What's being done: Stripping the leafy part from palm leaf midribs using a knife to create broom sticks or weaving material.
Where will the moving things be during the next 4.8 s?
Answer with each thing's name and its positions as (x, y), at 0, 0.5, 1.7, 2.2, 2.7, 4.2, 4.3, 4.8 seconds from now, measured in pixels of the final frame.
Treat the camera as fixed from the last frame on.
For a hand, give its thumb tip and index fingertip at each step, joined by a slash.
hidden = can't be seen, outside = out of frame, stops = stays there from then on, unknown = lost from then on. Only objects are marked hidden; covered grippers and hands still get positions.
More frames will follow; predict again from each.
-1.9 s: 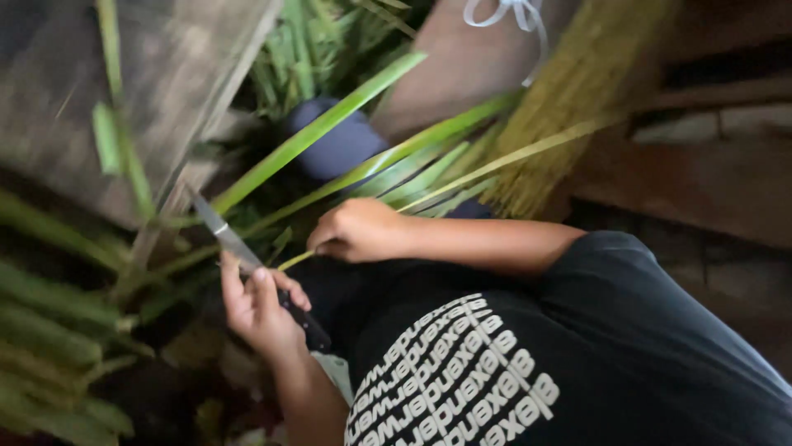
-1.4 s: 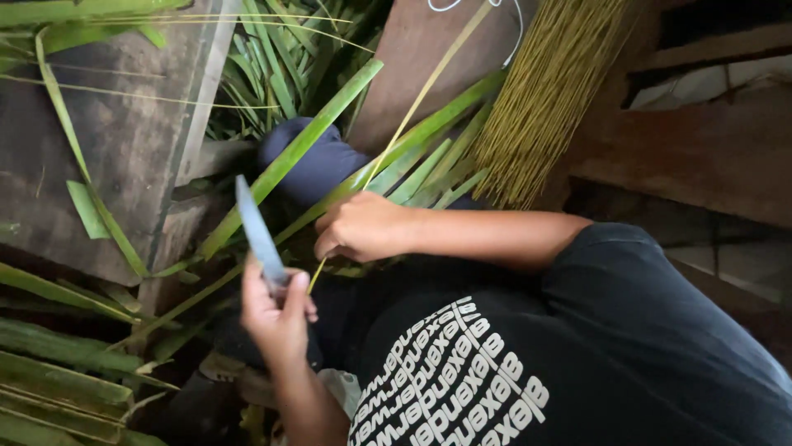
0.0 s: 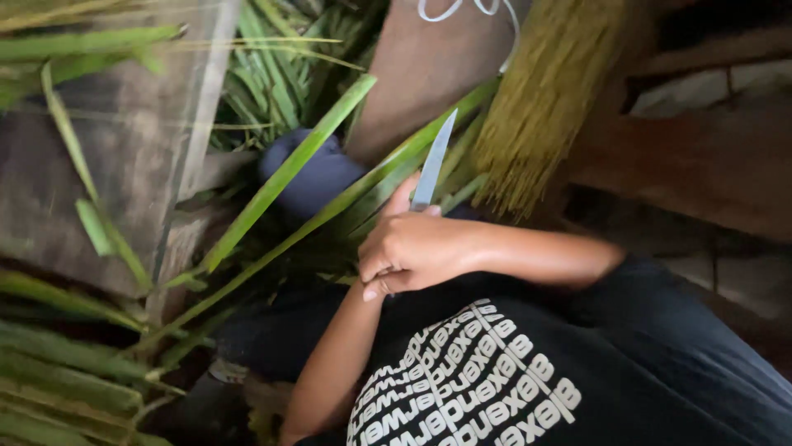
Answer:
knife with black handle: (427, 186) (369, 224) (349, 225) (306, 252) (300, 243) (337, 230) (332, 236) (335, 253)
green palm leaflet with midrib: hidden hidden (268, 19) (193, 90) (143, 164) (238, 217) (244, 221) (252, 228)
left hand: (429, 226)/(417, 176) (381, 243)/(363, 218) (361, 225)/(330, 195) (322, 248)/(285, 232) (311, 249)/(292, 236) (340, 252)/(314, 219) (337, 256)/(307, 225) (336, 267)/(305, 236)
right hand: (369, 299)/(372, 291) (400, 254)/(404, 256) (322, 117)/(328, 81) (268, 161)/(272, 141) (204, 178)/(228, 182) (353, 229)/(340, 232) (343, 224)/(339, 229) (335, 237)/(336, 238)

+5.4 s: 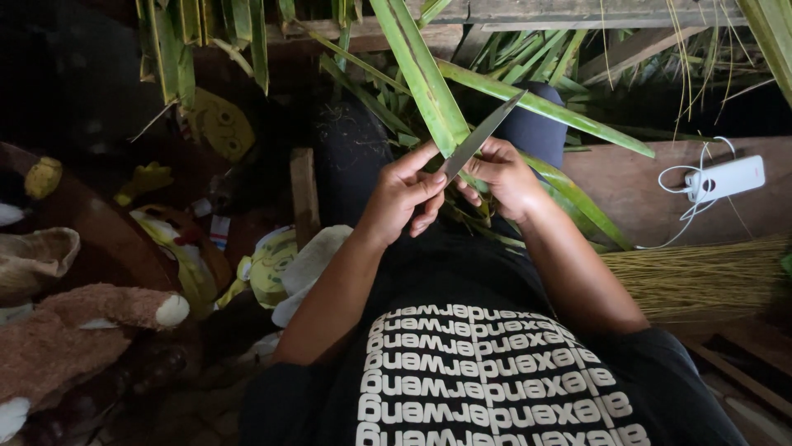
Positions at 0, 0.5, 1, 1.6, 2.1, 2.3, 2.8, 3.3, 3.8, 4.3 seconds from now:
knife with black handle: (450, 167) (449, 166) (446, 161) (446, 159) (449, 162) (449, 162) (452, 152) (420, 123) (432, 131) (442, 135)
green palm leaflet with midrib: (423, 81) (423, 75) (427, 74) (418, 70) (419, 66) (416, 66) (428, 67) (405, 66) (410, 66) (428, 67)
left hand: (442, 177)/(447, 136) (439, 174)/(444, 133) (433, 173)/(439, 136) (433, 173)/(437, 137) (435, 176)/(442, 142) (439, 175)/(445, 141) (443, 165)/(444, 129) (416, 137)/(410, 104) (431, 143)/(423, 110) (442, 147)/(436, 116)
right hand: (459, 158)/(454, 158) (458, 154)/(450, 152) (460, 154)/(450, 156) (448, 164)/(447, 146) (458, 173)/(455, 156) (460, 170)/(457, 153) (458, 157)/(457, 148) (457, 168)/(452, 165) (452, 146)/(444, 141) (460, 154)/(451, 147)

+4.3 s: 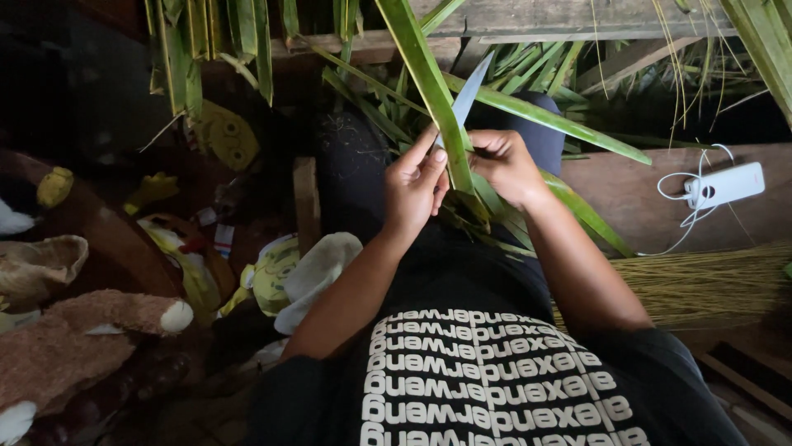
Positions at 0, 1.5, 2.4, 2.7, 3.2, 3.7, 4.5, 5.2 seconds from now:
knife with black handle: (441, 142) (436, 132) (436, 136) (437, 138) (396, 131) (437, 142) (439, 142) (445, 150)
green palm leaflet with midrib: (427, 77) (392, 77) (360, 76) (361, 83) (365, 102) (392, 106) (428, 121) (449, 137)
left hand: (441, 154)/(435, 124) (438, 138)/(430, 108) (435, 145)/(420, 116) (437, 149)/(426, 117) (394, 134)/(383, 110) (436, 151)/(429, 124) (439, 150)/(435, 128) (444, 159)/(436, 134)
right hand: (459, 161)/(450, 154) (466, 137)/(456, 132) (454, 132)/(434, 124) (459, 134)/(441, 125) (479, 145)/(470, 142) (459, 144)/(442, 137) (485, 150)/(473, 143) (473, 154)/(465, 152)

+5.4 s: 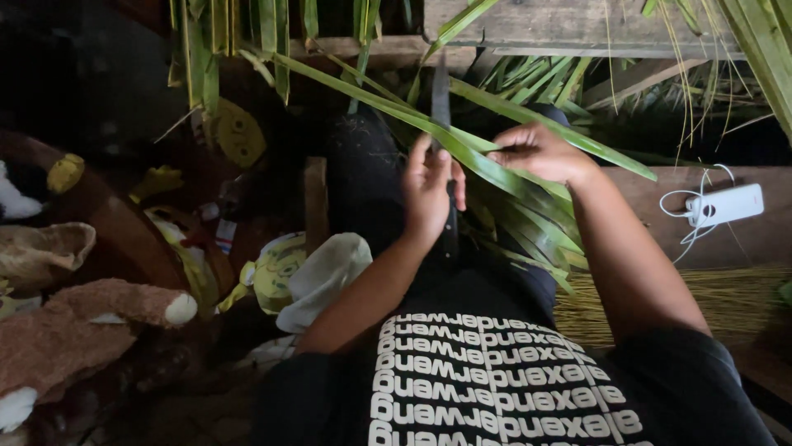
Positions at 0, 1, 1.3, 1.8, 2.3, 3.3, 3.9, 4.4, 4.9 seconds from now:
knife with black handle: (443, 149) (441, 151) (439, 146) (434, 145) (415, 145) (479, 157) (418, 126) (440, 145) (470, 159)
green palm leaflet with midrib: (470, 142) (473, 154) (474, 150) (475, 141) (503, 126) (525, 164) (499, 151) (483, 148) (496, 136)
left hand: (441, 153)/(432, 129) (441, 155)/(431, 129) (439, 153)/(433, 118) (435, 154)/(428, 118) (417, 152)/(400, 121) (476, 175)/(467, 107) (419, 136)/(411, 89) (441, 154)/(438, 113) (469, 172)/(462, 122)
right hand: (497, 163)/(491, 164) (450, 147)/(443, 140) (453, 137)/(442, 136) (443, 138)/(439, 137) (453, 120)/(458, 130) (467, 160)/(444, 115) (487, 167)/(489, 173) (480, 156)/(478, 168) (482, 140)/(477, 148)

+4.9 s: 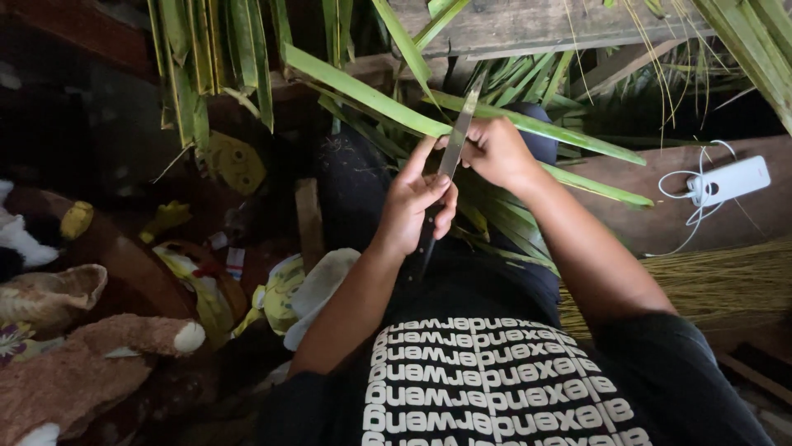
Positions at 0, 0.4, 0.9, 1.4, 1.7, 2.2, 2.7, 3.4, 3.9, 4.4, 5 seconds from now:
knife with black handle: (447, 167) (433, 155) (431, 159) (428, 156) (385, 143) (402, 150) (411, 153) (373, 146) (351, 144) (379, 141) (397, 141)
green palm leaflet with midrib: (470, 141) (474, 145) (473, 148) (462, 157) (460, 155) (456, 157) (453, 157) (451, 160) (460, 150) (477, 117) (453, 152)
left hand: (446, 180)/(436, 132) (432, 163)/(427, 124) (433, 164)/(429, 125) (428, 166)/(420, 130) (387, 143)/(377, 112) (407, 152)/(396, 117) (415, 163)/(400, 128) (374, 143)/(354, 110) (347, 137)/(324, 111) (386, 150)/(330, 108) (401, 138)/(399, 117)
right hand: (458, 147)/(454, 155) (448, 151)/(450, 154) (451, 151)/(446, 143) (446, 162)/(439, 149) (449, 164)/(444, 153) (449, 156)/(434, 145) (426, 156)/(414, 140) (429, 160)/(416, 134) (464, 143)/(438, 122) (474, 117)/(472, 78) (455, 190)/(452, 139)

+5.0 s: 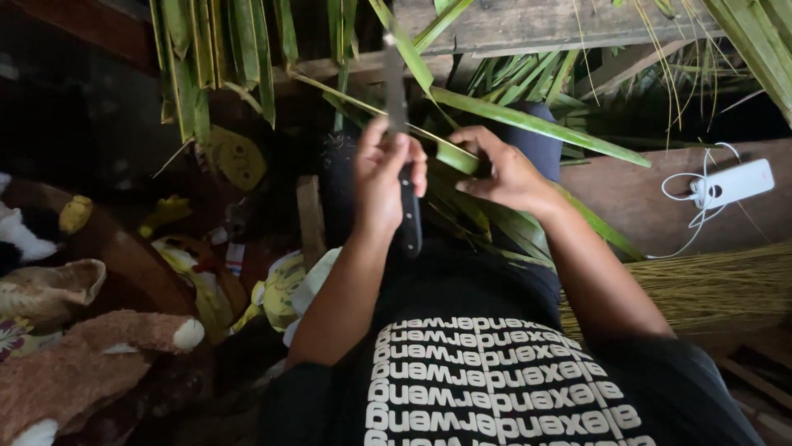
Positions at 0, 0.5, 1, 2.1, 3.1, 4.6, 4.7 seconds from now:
knife with black handle: (400, 139) (459, 176) (387, 145) (448, 170) (438, 160) (394, 145) (379, 140)
green palm leaflet with midrib: (455, 151) (444, 137) (421, 136) (430, 133) (423, 133) (420, 134) (420, 139)
left hand: (404, 137)/(402, 115) (457, 189)/(447, 133) (390, 154)/(378, 112) (444, 180)/(443, 139) (439, 167)/(437, 137) (396, 146)/(379, 113) (380, 142)/(363, 112)
right hand: (458, 189)/(455, 138) (467, 170)/(464, 178) (478, 173)/(481, 184) (468, 158)/(468, 159) (461, 164)/(452, 148) (454, 157)/(441, 143) (454, 158)/(442, 143)

